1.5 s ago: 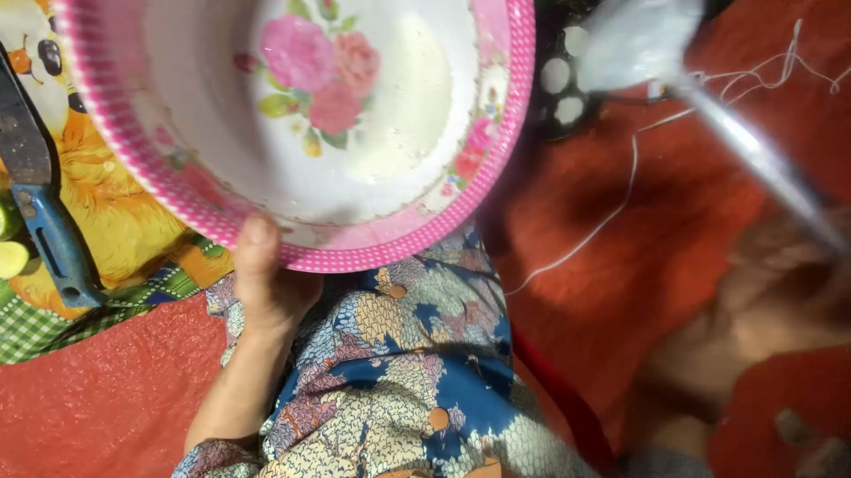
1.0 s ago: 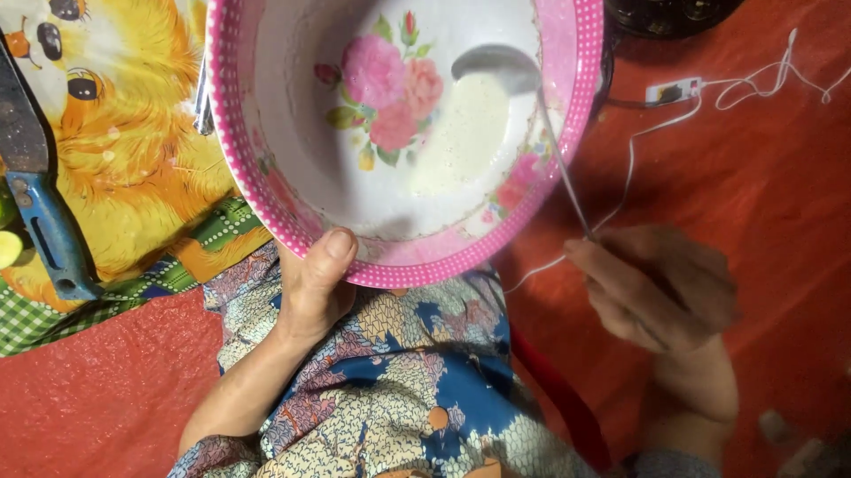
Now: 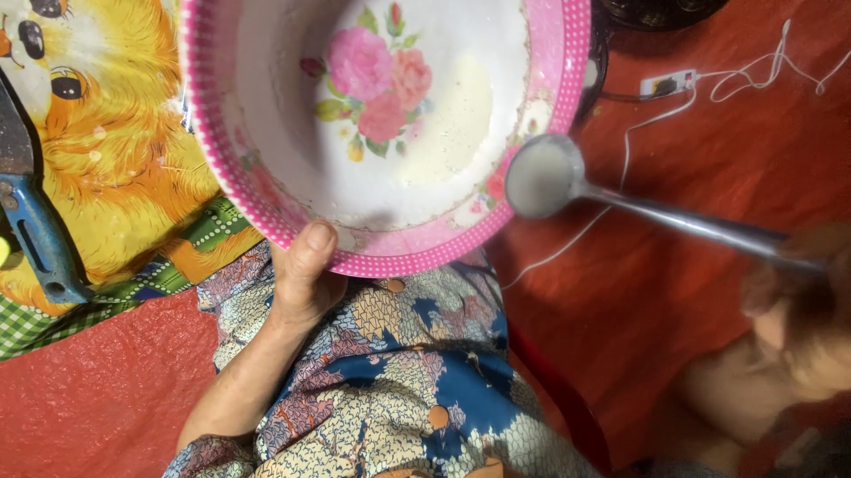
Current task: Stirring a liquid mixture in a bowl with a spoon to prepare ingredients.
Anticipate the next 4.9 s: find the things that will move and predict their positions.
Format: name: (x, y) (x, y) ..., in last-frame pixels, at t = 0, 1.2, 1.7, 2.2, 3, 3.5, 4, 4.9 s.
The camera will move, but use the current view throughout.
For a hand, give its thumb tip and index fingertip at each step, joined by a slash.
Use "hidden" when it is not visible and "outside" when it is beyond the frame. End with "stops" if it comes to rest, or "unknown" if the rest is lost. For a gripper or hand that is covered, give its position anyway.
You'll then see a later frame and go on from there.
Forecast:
pink-rimmed floral bowl: (388, 80) (198, 37) (221, 39) (231, 38) (223, 43) (205, 44) (235, 42) (230, 52)
long metal ladle: (658, 212) (671, 80) (667, 74) (675, 72) (668, 62) (676, 67) (651, 69) (625, 68)
left hand: (331, 242)/(285, 163) (128, 217)/(58, 139) (143, 218)/(104, 137) (180, 194)/(129, 174) (244, 161)/(158, 209) (132, 220)/(73, 144) (232, 167)/(172, 210) (240, 147)/(159, 203)
right hand: (761, 273)/(761, 271) (716, 101)/(694, 94) (701, 89)/(683, 85) (715, 89)/(690, 84) (702, 75)/(685, 67) (719, 80)/(694, 70) (687, 83)/(669, 73) (647, 83)/(633, 76)

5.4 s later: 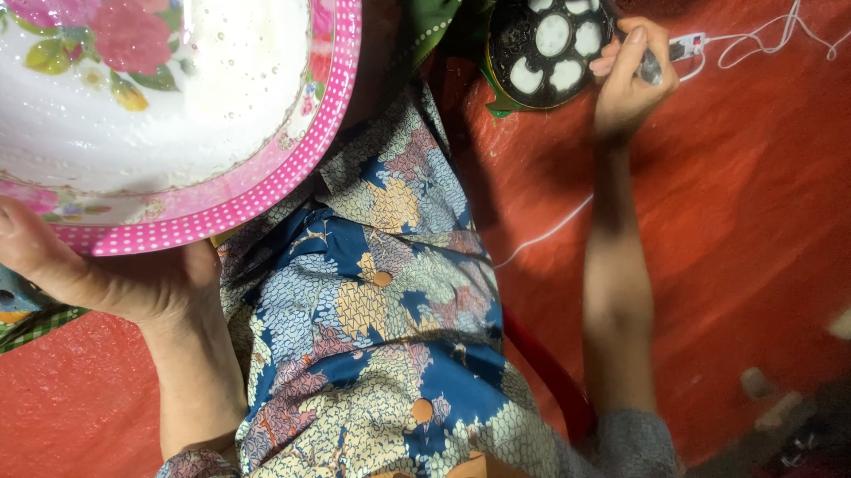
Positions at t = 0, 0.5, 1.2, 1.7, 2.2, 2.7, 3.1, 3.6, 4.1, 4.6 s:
long metal ladle: (614, 19) (612, 20) (610, 25) (613, 33) (612, 32) (632, 33) (648, 34) (643, 31) (654, 33) (603, 66)
left hand: (173, 153)/(26, 226) (97, 220)/outside (155, 156)/(25, 223) (199, 152)/(15, 221) (203, 147)/(28, 224) (158, 151)/(29, 216) (200, 152)/(22, 217) (177, 143)/(40, 228) (175, 143)/(28, 220) (162, 139)/(22, 224)
right hand: (636, 33)/(622, 24) (634, 31)/(619, 22) (630, 36)/(613, 29) (634, 54)/(616, 47) (628, 50)/(609, 43) (661, 48)/(642, 34) (675, 51)/(655, 39) (653, 51)/(638, 40) (685, 55)/(668, 41) (631, 98)/(611, 93)

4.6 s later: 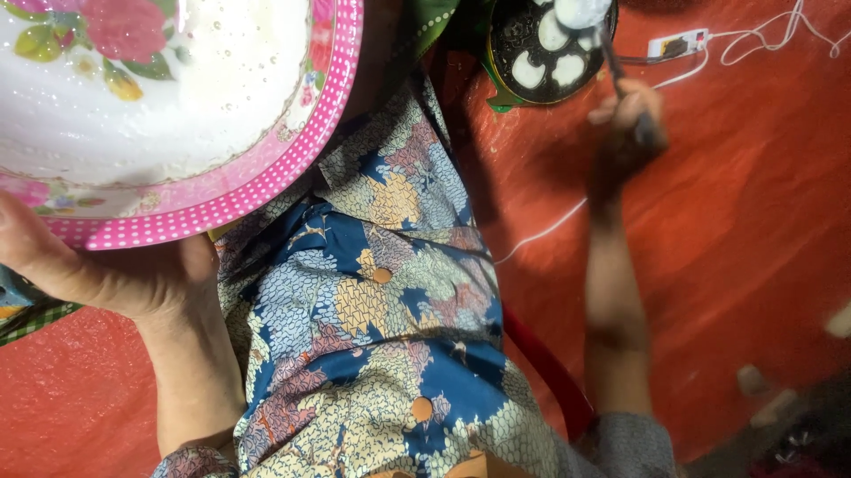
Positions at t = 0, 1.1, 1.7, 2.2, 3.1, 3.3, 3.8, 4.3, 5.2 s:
pink-rimmed floral bowl: (121, 31) (78, 19) (271, 38) (304, 38) (39, 8) (33, 7) (40, 24) (38, 34) (44, 37)
long metal ladle: (610, 60) (586, 74) (518, 101) (582, 147) (666, 105) (642, 87) (586, 72) stops
left hand: (158, 129)/(10, 217) (3, 217)/outside (254, 252)/(170, 144) (264, 244)/(225, 153) outside outside (194, 203)/outside (201, 229)/outside (202, 224)/outside
right hand: (638, 93)/(618, 88) (610, 101)/(595, 110) (533, 217)/(527, 230) (758, 169)/(692, 186) (773, 141)/(729, 144) (706, 118)/(677, 114) (619, 94)/(596, 96) (608, 94)/(588, 90) (607, 100)/(584, 96)

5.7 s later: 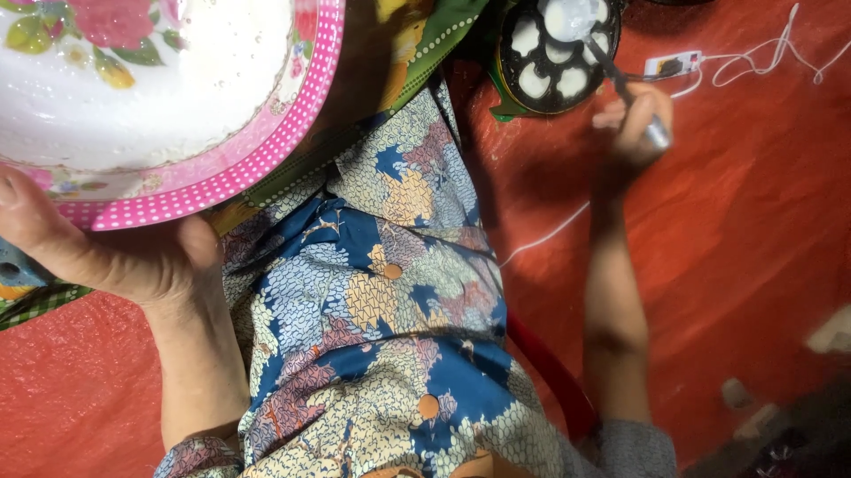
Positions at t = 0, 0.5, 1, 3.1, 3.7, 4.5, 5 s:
pink-rimmed floral bowl: (106, 24) (116, 20) (87, 25) outside outside outside outside
long metal ladle: (609, 69) (669, 78) (682, 93) outside outside outside outside
yellow cake maker lid: hidden hidden hidden hidden (574, 48) (566, 60) (538, 93)
left hand: (113, 180)/(16, 180) (225, 218)/(34, 203) (22, 245)/outside outside outside outside outside
right hand: (644, 100)/(625, 90) (710, 122)/(682, 108) (720, 134)/(695, 122) unknown

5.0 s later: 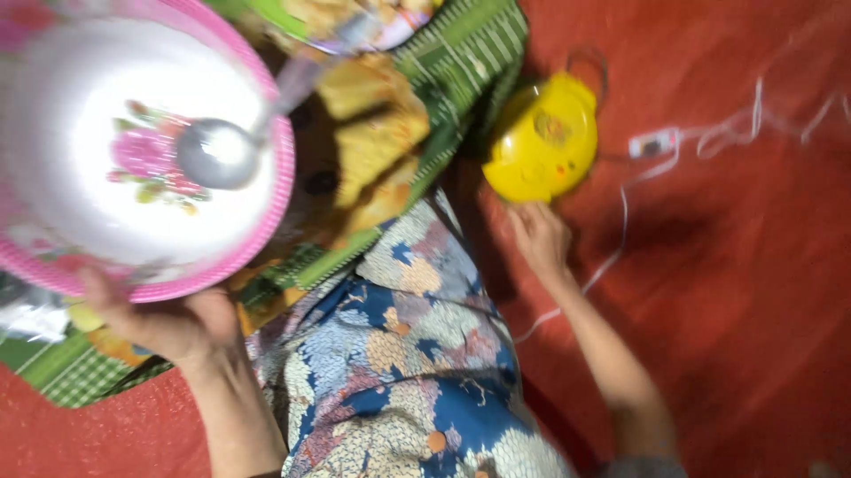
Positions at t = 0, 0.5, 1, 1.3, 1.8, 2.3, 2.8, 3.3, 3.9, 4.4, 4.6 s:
pink-rimmed floral bowl: (133, 143) (210, 250) (225, 265) (191, 265) outside (3, 360) (25, 337) (86, 304) (180, 241) (262, 189) (252, 204)
long metal ladle: (277, 106) (371, 233) (403, 272) (369, 250) (60, 309) (130, 277) (180, 257) (252, 245) (331, 207) (393, 159) (367, 172)
small metal spoon: hidden (330, 101) (330, 101) (330, 101) (330, 101) (330, 101) (330, 101) (330, 101) (330, 101) (346, 125) (353, 136)
small pancake scraps: hidden (208, 58) (208, 58) (208, 58) (208, 58) (305, 83) outside hidden hidden hidden hidden
left hand: (101, 282)/(62, 211) (146, 365)/(174, 293) (128, 387)/(175, 297) (150, 396)/(133, 319) outside (30, 472)/outside (59, 456)/outside (105, 426)/(35, 370) (178, 350)/(132, 293) (249, 280)/(251, 239) (239, 282)/(242, 258)
right hand: (514, 210)/(517, 209) (424, 282)/(411, 257) (445, 263)/(447, 219) (444, 232)/(440, 226) (307, 148)/(302, 143) (324, 80)/(306, 67) outside (336, 57)/(331, 36) (372, 49)/(377, 43) (478, 64)/(483, 29) (450, 262)/(435, 250)

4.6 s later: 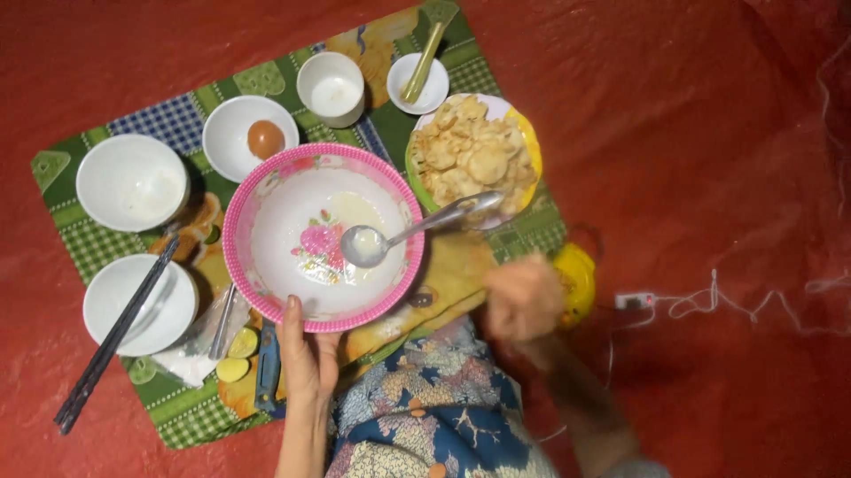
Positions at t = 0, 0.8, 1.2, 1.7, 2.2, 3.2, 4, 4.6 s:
pink-rimmed floral bowl: (323, 236) (324, 227) (335, 213) (343, 213) (326, 203) (335, 210) (347, 213) (350, 215)
long metal ladle: (420, 226) (420, 229) (437, 218) (417, 190) (429, 241) (428, 221) (426, 195) (405, 211)
small metal spoon: (403, 220) (433, 254) (414, 276) stops
left hand: (297, 298)/(299, 286) (287, 301)/(287, 282) (291, 306)/(261, 282) (328, 283)/(271, 248) (320, 271)/(258, 242) (315, 269)/(272, 247) (311, 276)/(275, 252) (326, 278)/(278, 248)
right hand: (494, 286)/(481, 274) (434, 300)/(437, 285) (460, 239)/(468, 217) (428, 234)/(421, 226) (455, 226)/(440, 241) (450, 285)/(441, 272) (441, 239)/(433, 233) (424, 251)/(415, 243)

